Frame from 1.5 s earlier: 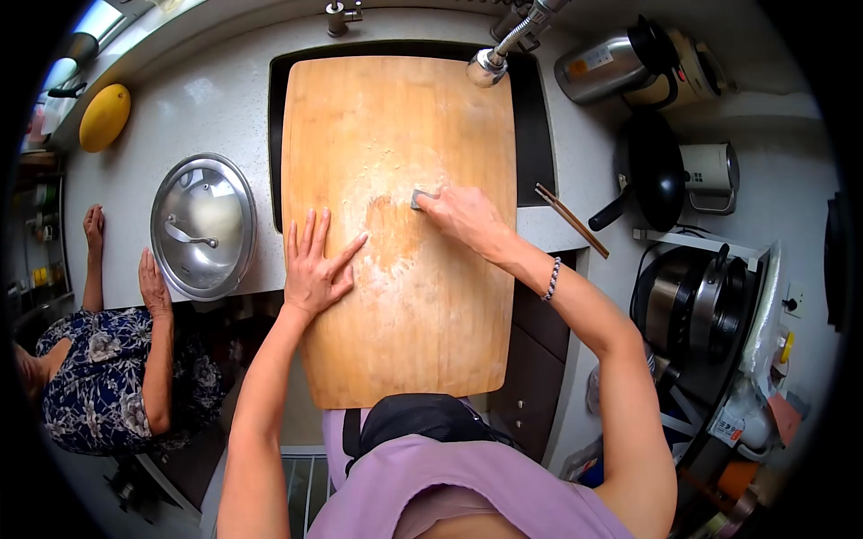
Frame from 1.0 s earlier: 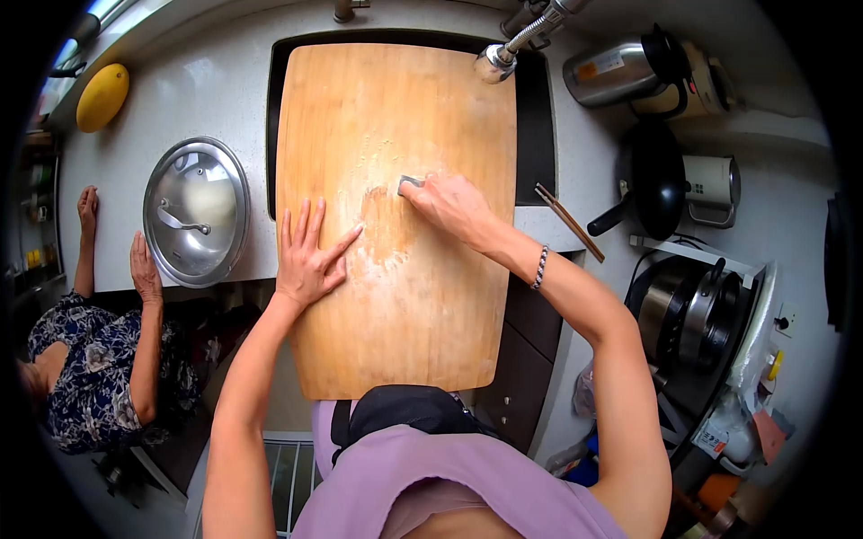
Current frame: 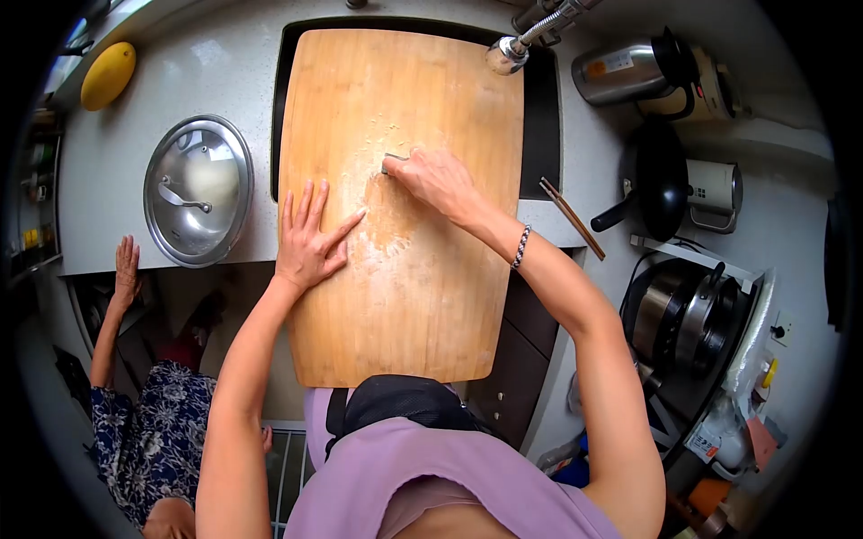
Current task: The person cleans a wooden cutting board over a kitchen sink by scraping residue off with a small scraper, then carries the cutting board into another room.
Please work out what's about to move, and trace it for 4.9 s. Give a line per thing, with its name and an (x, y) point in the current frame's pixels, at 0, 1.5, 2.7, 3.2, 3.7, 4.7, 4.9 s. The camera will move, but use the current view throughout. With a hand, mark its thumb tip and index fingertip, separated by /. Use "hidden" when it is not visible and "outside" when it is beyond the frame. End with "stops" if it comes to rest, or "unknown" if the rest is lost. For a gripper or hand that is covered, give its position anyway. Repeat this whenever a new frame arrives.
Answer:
small metal scraper with pink handle: (392, 163) (390, 179) (373, 171) (377, 145) (367, 187) (376, 172) (376, 171)
right hand: (411, 172)/(413, 172) (403, 196)/(401, 196) (385, 192)/(383, 186) (388, 165)/(386, 154) (379, 205)/(376, 195) (397, 189)/(394, 185) (392, 191)/(390, 186)

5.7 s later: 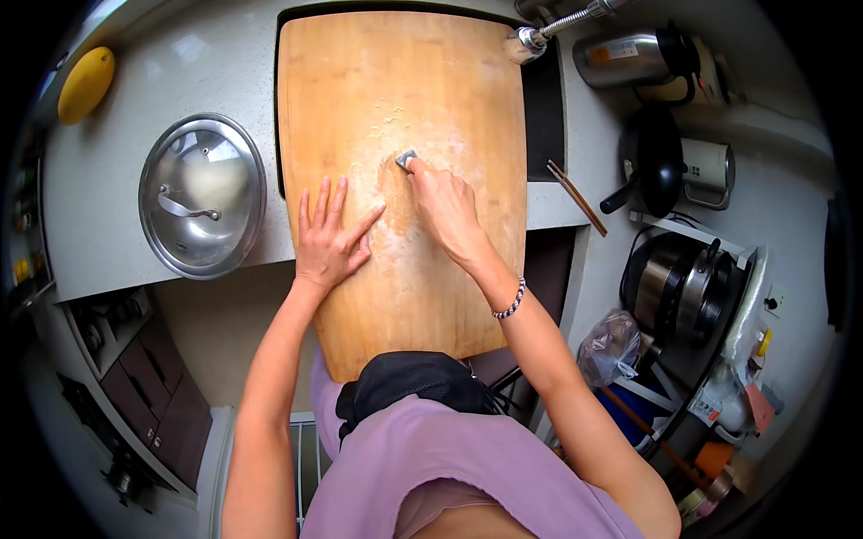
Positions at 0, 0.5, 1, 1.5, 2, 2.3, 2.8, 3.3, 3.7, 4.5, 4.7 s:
small metal scraper with pink handle: (406, 160) (398, 161) (401, 158) (395, 156) (397, 133) (382, 126) (384, 147) (443, 209) (464, 234) (530, 394) (527, 395)
right hand: (425, 182)/(421, 173) (418, 182)/(415, 177) (420, 173)/(418, 168) (408, 173)/(409, 167) (411, 146)/(407, 138) (399, 147)/(394, 139) (395, 166)/(396, 159) (439, 231)/(445, 221) (452, 255)/(456, 248) (530, 392)/(536, 395) (526, 393)/(527, 397)

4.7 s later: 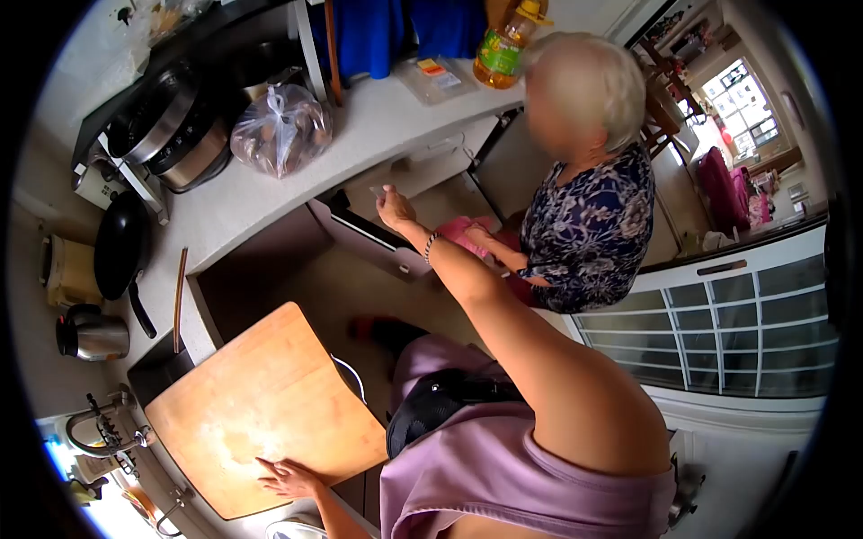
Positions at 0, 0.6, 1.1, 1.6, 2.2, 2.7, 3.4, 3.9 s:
small metal scraper with pink handle: (380, 194) (460, 291) (380, 296) (233, 417) (217, 416) (209, 418) (207, 419) (210, 432)
right hand: (375, 201)/(385, 188) (465, 307)/(469, 286) (391, 312)/(382, 293) (244, 413)/(232, 411) (216, 410)/(218, 408) (213, 414)/(214, 410) (207, 415)/(207, 412) (209, 431)/(212, 427)

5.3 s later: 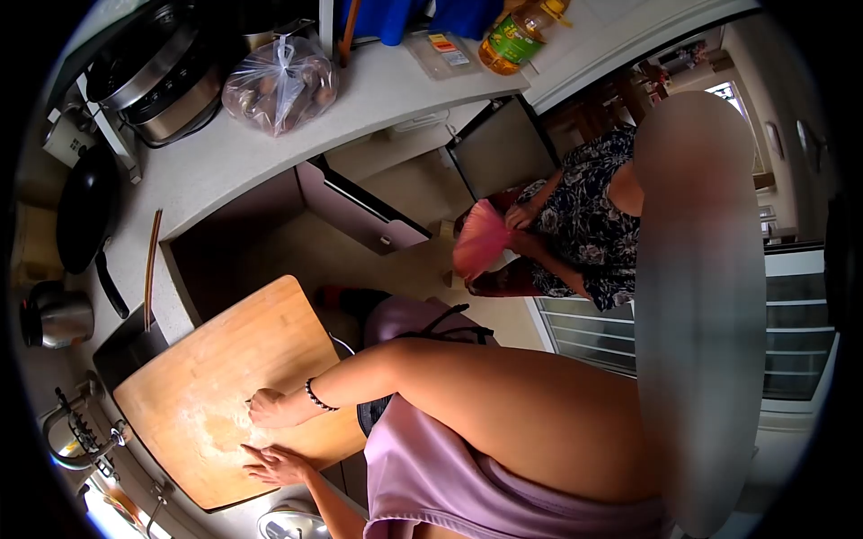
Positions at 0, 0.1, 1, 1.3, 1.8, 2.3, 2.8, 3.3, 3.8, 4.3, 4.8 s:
wooden cutting board: (243, 398) (243, 398) (243, 398) (243, 398) (243, 398) (243, 398) (249, 398) (243, 423) (203, 448) (185, 487) (191, 496)
small metal scraper with pink handle: (251, 403) (250, 404) (230, 424) (197, 355) (147, 309) (158, 313) (159, 303) stops
left hand: (260, 451)/(240, 448) (261, 452)/(242, 447) (263, 461)/(240, 463) (265, 461)/(242, 460) (340, 482)/(343, 481) (382, 460)/(381, 452) (369, 473)/(372, 471) (320, 523)/(304, 501) outside unknown
right hand: (271, 415)/(270, 411) (268, 414)/(267, 410) (234, 441)/(227, 434) (201, 370)/(199, 368) (153, 305)/(140, 306) (164, 307)/(147, 315) (218, 340)/(226, 329) (182, 375)/(203, 365) (116, 403)/(138, 394) (224, 446)/(235, 448) (216, 452)/(221, 451)

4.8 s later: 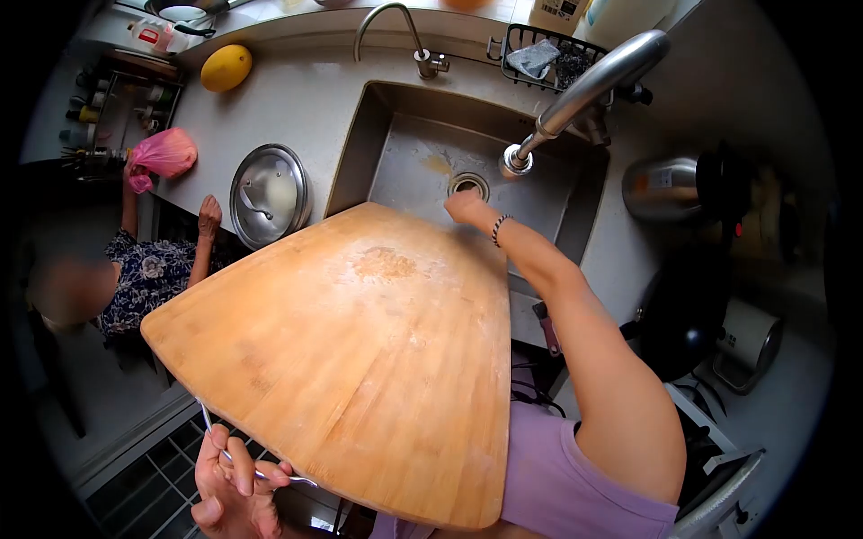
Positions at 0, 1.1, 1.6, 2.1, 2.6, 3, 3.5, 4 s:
wooden cutting board: (357, 337) (337, 366) (323, 370) (319, 359) (318, 359) (342, 258) (235, 225) (243, 216)
steel bowl of dough with glass lid: (268, 197) (268, 197) (267, 196) (293, 126) (321, 71) stops
left hand: (208, 497)/(218, 426) (219, 502)/(229, 442) (227, 500)/(235, 444) (223, 496)/(229, 443) (206, 498)/(212, 427) unknown
right hand: (405, 203)/(403, 193) (394, 214)/(396, 202) (298, 178)/(304, 178) (332, 107)/(337, 109) (396, 139)/(403, 143) (432, 237)/(440, 245) (426, 218)/(424, 233) (412, 232)/(412, 241)

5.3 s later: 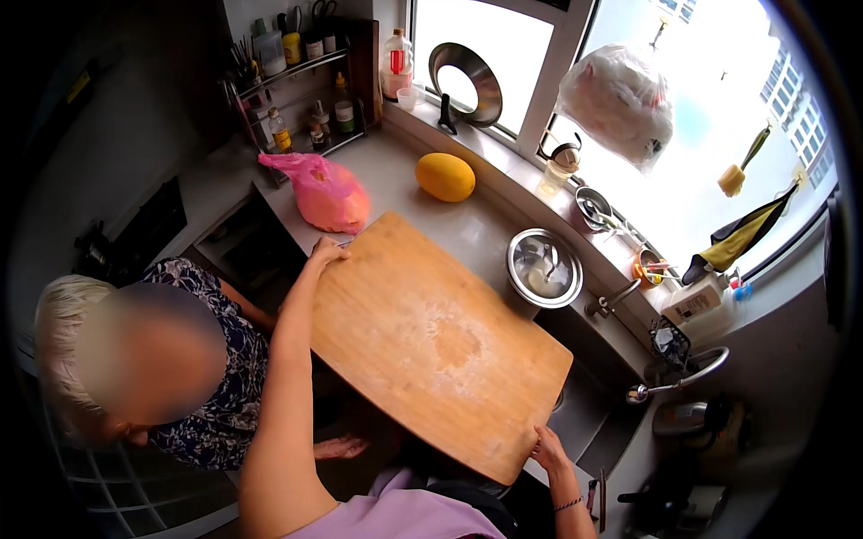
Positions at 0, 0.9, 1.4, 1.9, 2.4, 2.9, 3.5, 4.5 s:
wooden cutting board: (434, 344) (437, 366) (434, 505) outside hidden hidden hidden hidden
left hand: (349, 255)/(344, 253) (335, 294)/(331, 300) (310, 491)/(315, 492) unknown
right hand: (537, 425)/(528, 425) (570, 415)/(559, 420) (616, 430)/(611, 441) (384, 492)/(386, 498) outside outside (128, 532)/(136, 538) unknown

